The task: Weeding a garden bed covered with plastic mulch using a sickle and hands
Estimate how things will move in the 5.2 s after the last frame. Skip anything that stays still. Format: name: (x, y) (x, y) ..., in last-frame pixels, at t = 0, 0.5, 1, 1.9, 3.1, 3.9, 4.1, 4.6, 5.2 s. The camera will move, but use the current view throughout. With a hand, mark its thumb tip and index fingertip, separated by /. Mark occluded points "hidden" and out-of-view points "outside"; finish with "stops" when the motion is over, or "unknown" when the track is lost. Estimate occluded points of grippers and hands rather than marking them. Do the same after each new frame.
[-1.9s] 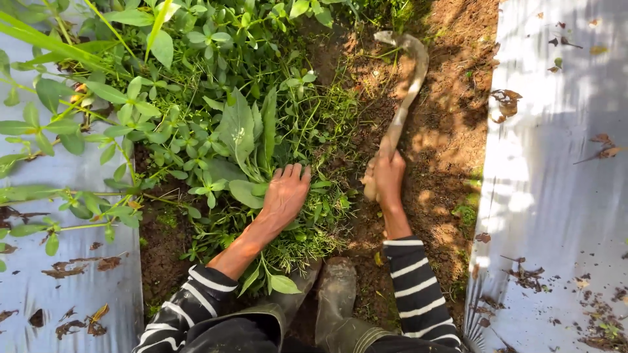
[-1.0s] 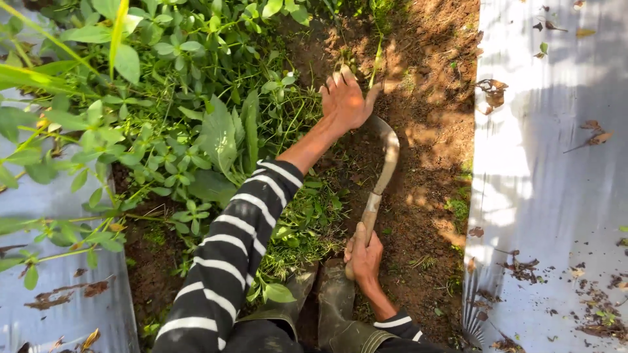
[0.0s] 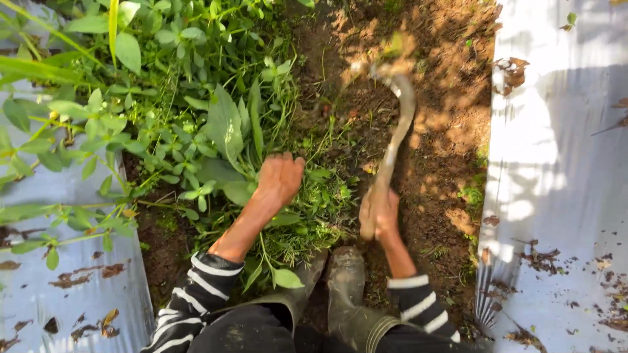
curved sickle with wooden handle: (394, 147) (380, 143) (366, 201) (368, 182) (357, 123) (320, 211) (325, 237) (350, 185) (358, 195)
bunch of cut green weeds: (285, 201) (278, 205) (283, 205) (281, 217) (277, 220) (271, 253) (273, 273) (266, 270) (273, 271)
left hand: (292, 168)/(290, 172) (285, 181)/(288, 182) (332, 190)/(311, 119) (303, 206)/(288, 181) (294, 208)/(281, 192) (280, 241)/(275, 251) (288, 277)/(277, 276) (286, 257)/(263, 224) (280, 265)/(263, 240)
right hand: (380, 180)/(368, 201) (370, 181)/(363, 201) (369, 241)/(365, 254) (371, 217)/(365, 232) (349, 172)/(343, 195) (340, 223)/(345, 241) (345, 256)/(356, 267) (353, 223)/(354, 237) (359, 232)/(358, 233)

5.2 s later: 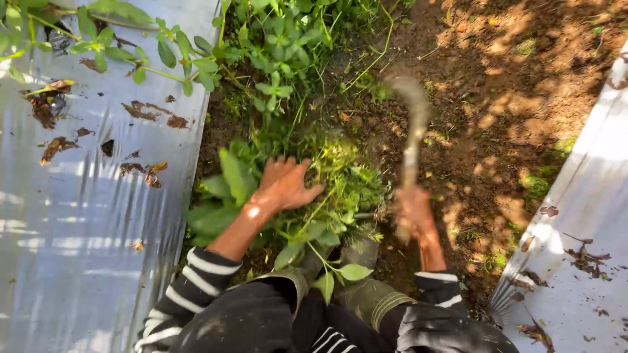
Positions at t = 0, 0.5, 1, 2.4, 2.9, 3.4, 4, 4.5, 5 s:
curved sickle with wooden handle: (412, 152) (394, 158) (435, 116) (426, 110) (388, 120) (450, 64) (444, 57) (409, 69) (412, 91)
left hand: (322, 187)/(308, 162) (333, 184)/(310, 156) (335, 181)/(310, 152) (340, 175)/(317, 147) (343, 176)/(321, 147) (340, 173)/(323, 143) stops
right hand: (400, 187)/(397, 190) (386, 194)/(386, 189) (399, 162)/(401, 167) (413, 141)/(398, 158) (395, 144)/(388, 165) (420, 105)/(410, 115) (420, 87)/(409, 101) (406, 94)/(397, 108) (404, 120)/(393, 131)

